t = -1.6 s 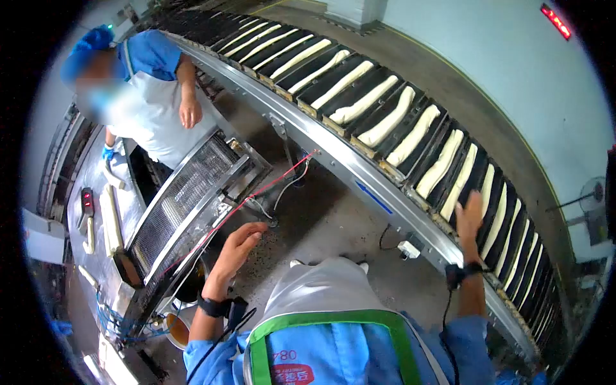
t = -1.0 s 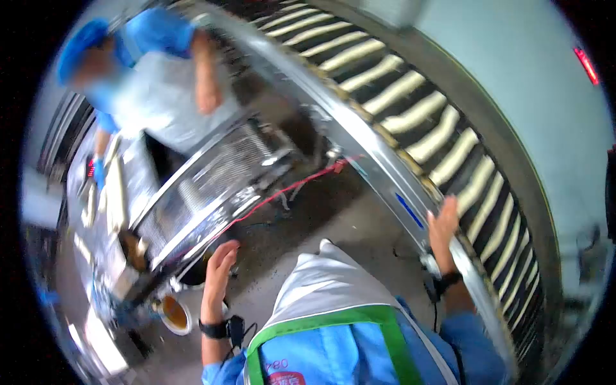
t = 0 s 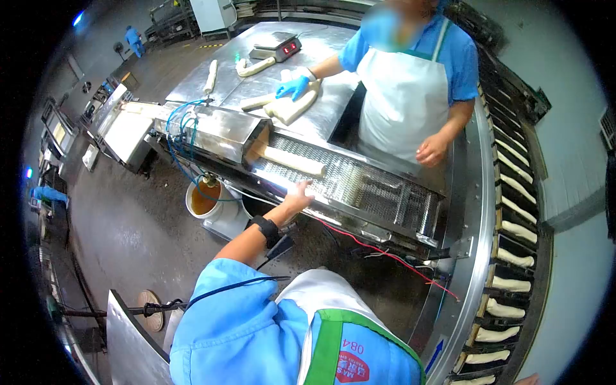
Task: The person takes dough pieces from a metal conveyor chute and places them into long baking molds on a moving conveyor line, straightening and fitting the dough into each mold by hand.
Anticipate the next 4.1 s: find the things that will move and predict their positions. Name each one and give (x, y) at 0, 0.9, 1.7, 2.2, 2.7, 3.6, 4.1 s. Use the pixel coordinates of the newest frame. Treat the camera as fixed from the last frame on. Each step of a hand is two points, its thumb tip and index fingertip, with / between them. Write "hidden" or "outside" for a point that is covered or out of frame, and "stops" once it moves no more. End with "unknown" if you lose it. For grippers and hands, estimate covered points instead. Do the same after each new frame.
long white dough piece: (292, 161) (327, 174) (436, 185) (473, 326) hidden hidden hidden
left hand: (313, 197)/(310, 182) (282, 158)/(280, 156) (416, 181)/(422, 170) (462, 281)/(475, 273) outside outside outside

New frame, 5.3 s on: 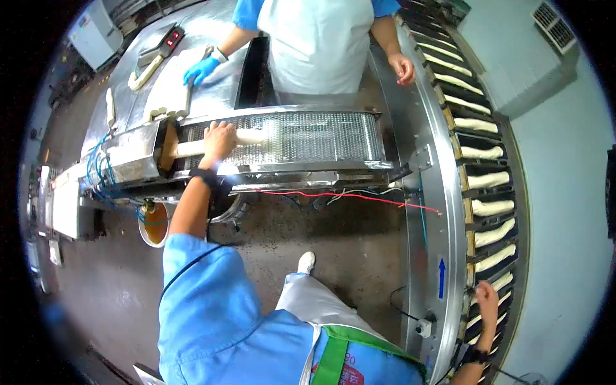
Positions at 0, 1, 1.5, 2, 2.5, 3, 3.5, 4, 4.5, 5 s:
long white dough piece: (219, 143) outside outside outside outside outside outside stops
left hand: (231, 138)/(230, 133) (482, 370)/(489, 376) (470, 356)/(475, 355) (456, 370)/(463, 370) outside outside outside outside outside outside
right hand: (478, 291)/(481, 284) outside outside outside outside outside outside outside outside outside

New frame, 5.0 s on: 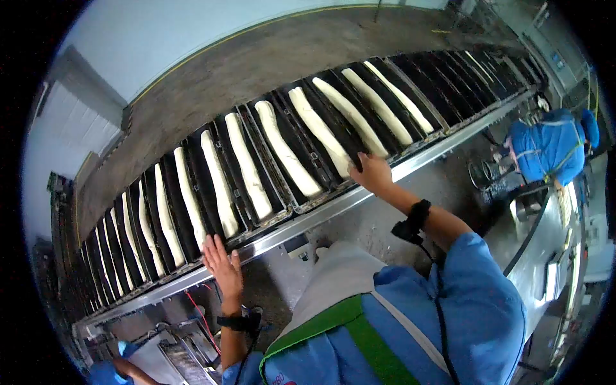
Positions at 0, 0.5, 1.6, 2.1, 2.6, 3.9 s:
long white dough piece: hidden hidden hidden outside outside (297, 149)
left hand: (234, 251)/(216, 237) (283, 245)/(256, 234) (273, 258)/(248, 246) outside outside (283, 156)/(268, 148)
right hand: (354, 170)/(365, 153) (370, 177)/(370, 162) (401, 135)/(406, 131) (396, 133)/(402, 128) (390, 172)/(390, 173) (420, 138)/(418, 127)

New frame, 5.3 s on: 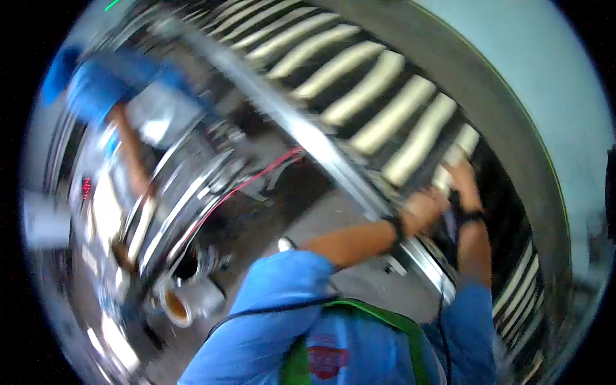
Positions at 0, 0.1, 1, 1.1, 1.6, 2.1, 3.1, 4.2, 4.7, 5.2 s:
long white dough piece: (455, 157) (454, 167) (453, 176) stops
long white dough piece: (144, 221) (144, 221) (153, 197) (152, 199) (347, 159) (480, 198) (484, 193) (484, 193) (478, 195) (485, 198)
long white dough piece: hidden hidden (135, 231) (135, 231) (135, 231) (135, 231) (165, 198) (492, 200) (492, 238) (497, 230)
left hand: (432, 206)/(436, 197) (427, 224)/(431, 216) (154, 215)/(151, 212) (158, 210)/(157, 202) (282, 247)/(302, 213) (288, 206)/(300, 201) (143, 232)/(132, 225) (405, 243)/(427, 211) (461, 229)/(462, 222) (445, 248)/(459, 240)
right hand: (441, 161)/(453, 151) (438, 179)/(458, 164) (250, 191)/(253, 177) (206, 199)/(211, 195) (349, 171)/(343, 135) (448, 232)/(457, 221) (451, 234)/(457, 233) (499, 225)/(503, 170) (482, 254)/(475, 253) (496, 224)/(506, 218)

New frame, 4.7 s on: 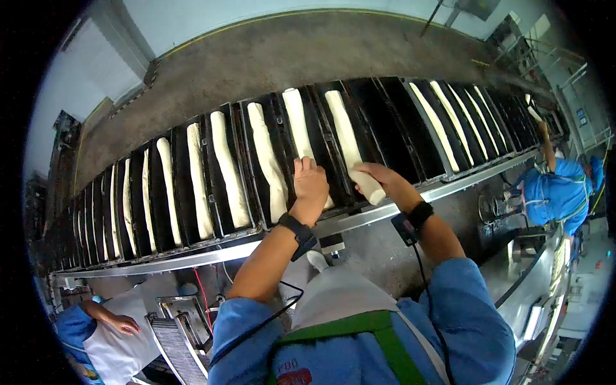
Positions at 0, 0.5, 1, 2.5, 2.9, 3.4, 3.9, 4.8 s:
long white dough piece: (301, 140) (300, 141) (295, 155) stops
long white dough piece: (350, 144) (343, 136) (336, 142) stops
long white dough piece: hidden hidden outside (172, 341) (336, 80) (378, 142) (297, 160) (297, 160)
left hand: (321, 178)/(316, 172) (321, 212)/(322, 193) (212, 368)/(203, 372) outside (241, 328)/(241, 316) (257, 302)/(261, 292) (251, 353)/(236, 345) outside
right hand: (358, 166)/(354, 171) (334, 137)/(337, 120) (306, 93)/(310, 83) (162, 382)/(158, 372) (316, 34)/(288, 44) (395, 164)/(384, 157) (372, 167)/(375, 147) (246, 328)/(239, 316)

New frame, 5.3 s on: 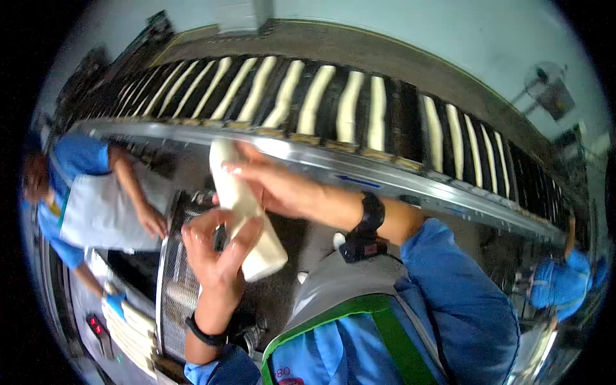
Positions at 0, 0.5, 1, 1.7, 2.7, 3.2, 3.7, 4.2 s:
long white dough piece: (243, 207) (409, 114) (394, 119) (369, 94) stops
long white dough piece: hidden hidden hidden (217, 368) (505, 244) (513, 158) (488, 156) (513, 171)
left hand: (246, 239)/(252, 220) (337, 186)/(344, 167) (337, 234)/(337, 219) (222, 356)/(212, 356) (462, 247)/(478, 229) (488, 209)/(494, 194) (482, 244)/(484, 231) (496, 267)/(498, 256)
right hand: (228, 166)/(221, 145) (411, 121)/(405, 122) (389, 133)/(402, 121) (392, 158)/(385, 145) (513, 212)/(485, 224) (516, 164)/(512, 152) (484, 169)/(484, 156) (521, 207)/(522, 199)

